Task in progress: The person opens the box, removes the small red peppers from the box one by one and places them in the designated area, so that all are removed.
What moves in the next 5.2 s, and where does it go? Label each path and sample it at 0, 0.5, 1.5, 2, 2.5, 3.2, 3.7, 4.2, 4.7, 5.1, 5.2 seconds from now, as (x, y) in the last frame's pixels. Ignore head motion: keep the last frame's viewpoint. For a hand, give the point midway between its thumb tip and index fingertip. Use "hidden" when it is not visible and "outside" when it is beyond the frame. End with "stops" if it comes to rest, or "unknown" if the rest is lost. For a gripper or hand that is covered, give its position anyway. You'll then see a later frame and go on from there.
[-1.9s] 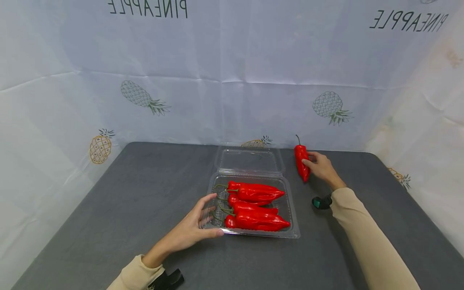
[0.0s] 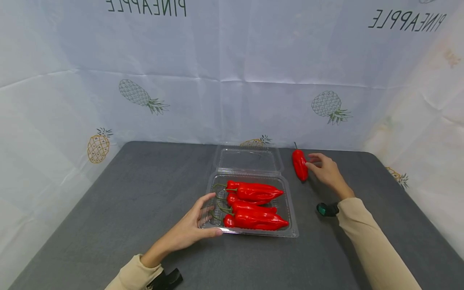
right hand: (310, 160) (310, 160) (299, 170) (294, 176) (283, 185) (266, 200) (257, 210) (254, 218) (254, 221) stops

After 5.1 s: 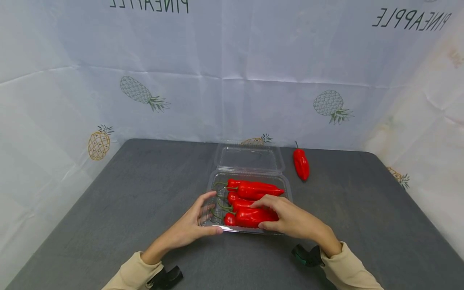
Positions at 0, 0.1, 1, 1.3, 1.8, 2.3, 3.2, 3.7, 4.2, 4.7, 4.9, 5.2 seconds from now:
red pepper: (261, 217) (261, 217) (260, 206) (263, 202) (270, 195) (278, 190) (291, 182) (296, 179) (303, 176) (314, 172) (316, 169) (316, 167)
right hand: (256, 220) (256, 221) (256, 207) (260, 203) (267, 195) (275, 187) (290, 178) (297, 175) (304, 172) (316, 166) (318, 163) (319, 160)

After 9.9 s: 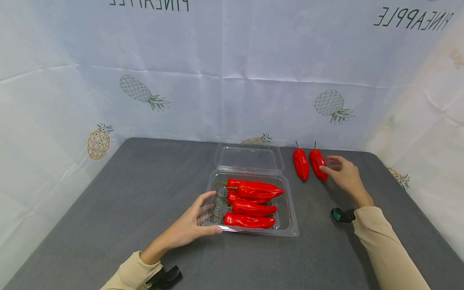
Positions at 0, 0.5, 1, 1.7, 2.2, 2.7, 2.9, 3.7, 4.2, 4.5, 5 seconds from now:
right hand: (327, 162) (321, 163) (312, 165) (297, 170) (289, 175) (280, 180) (276, 183) (262, 190) (257, 193) stops

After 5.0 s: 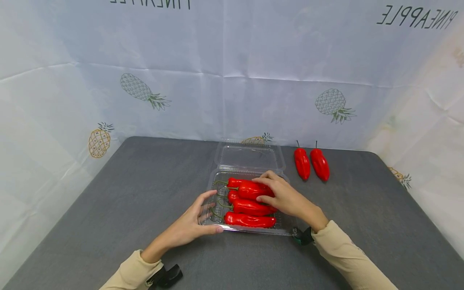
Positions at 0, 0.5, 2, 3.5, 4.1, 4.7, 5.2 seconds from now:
red pepper: (260, 191) (259, 192) (270, 180) (290, 174) (298, 172) (310, 168) (319, 165)
right hand: (256, 193) (255, 194) (269, 183) (292, 173) (300, 170) (313, 165) (323, 163)

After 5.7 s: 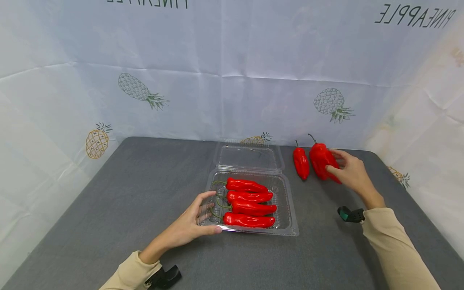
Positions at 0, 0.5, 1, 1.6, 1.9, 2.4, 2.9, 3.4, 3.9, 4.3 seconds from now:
red pepper: (327, 162) (332, 160) (336, 161) stops
right hand: (331, 159) (336, 157) (341, 158) (343, 161) stops

